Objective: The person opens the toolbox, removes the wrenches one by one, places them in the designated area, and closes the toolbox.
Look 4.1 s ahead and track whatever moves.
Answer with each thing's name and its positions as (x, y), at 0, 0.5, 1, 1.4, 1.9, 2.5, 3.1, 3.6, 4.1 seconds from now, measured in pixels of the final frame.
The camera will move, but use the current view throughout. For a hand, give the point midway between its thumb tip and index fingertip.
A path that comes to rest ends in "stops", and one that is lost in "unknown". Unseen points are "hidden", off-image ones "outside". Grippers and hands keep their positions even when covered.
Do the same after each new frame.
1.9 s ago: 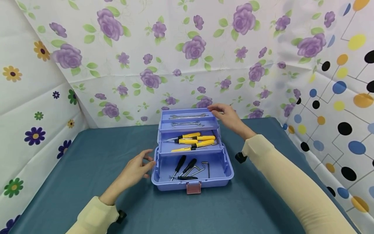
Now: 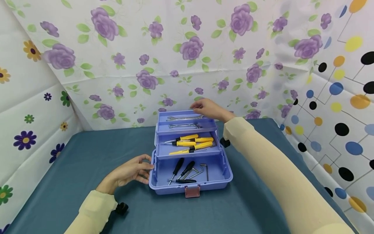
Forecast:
right hand: (190, 109) (187, 111) (184, 113) (184, 114) (182, 116) (181, 118) stops

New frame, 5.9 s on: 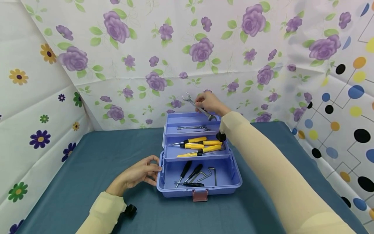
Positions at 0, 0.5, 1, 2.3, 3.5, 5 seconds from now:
large silver open-end wrench: (199, 107) (202, 102) (206, 101) (225, 106) (241, 109) (268, 131)
right hand: (193, 105) (197, 99) (202, 96) (220, 101) (235, 104) (259, 124)

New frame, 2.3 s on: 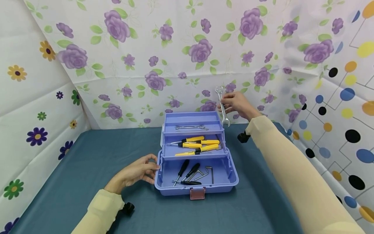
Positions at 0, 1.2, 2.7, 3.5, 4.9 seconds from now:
large silver open-end wrench: (223, 107) (238, 110) (264, 131) (268, 142) (266, 144)
right hand: (218, 101) (233, 104) (256, 124) (260, 135) (261, 140)

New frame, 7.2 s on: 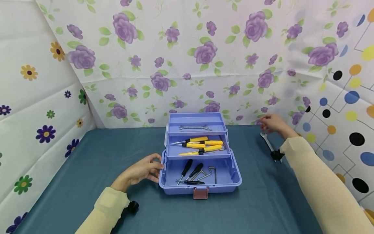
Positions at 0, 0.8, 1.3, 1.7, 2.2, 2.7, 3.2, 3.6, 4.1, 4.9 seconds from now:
right hand: (255, 120) (245, 111) (235, 108) (225, 107) (216, 109) (205, 112) (198, 114) (193, 118) (190, 120) (187, 124)

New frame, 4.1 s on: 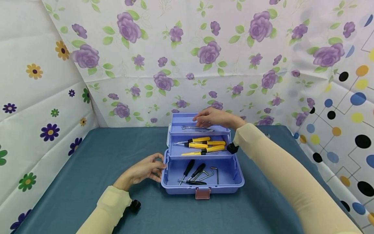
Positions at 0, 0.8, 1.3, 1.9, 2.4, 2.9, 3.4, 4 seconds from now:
right hand: (193, 120) (190, 124) (189, 127) (189, 129) (189, 130) (191, 130) (191, 128) (192, 124)

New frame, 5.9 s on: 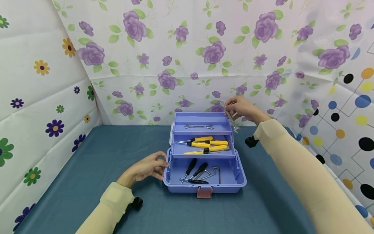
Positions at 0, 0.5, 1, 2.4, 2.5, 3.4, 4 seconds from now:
medium silver open-end wrench: (230, 116) (241, 117) (247, 120) (258, 136) (259, 138) (262, 147) (264, 149)
right hand: (221, 108) (233, 109) (238, 112) (250, 127) (251, 128) (254, 138) (256, 141)

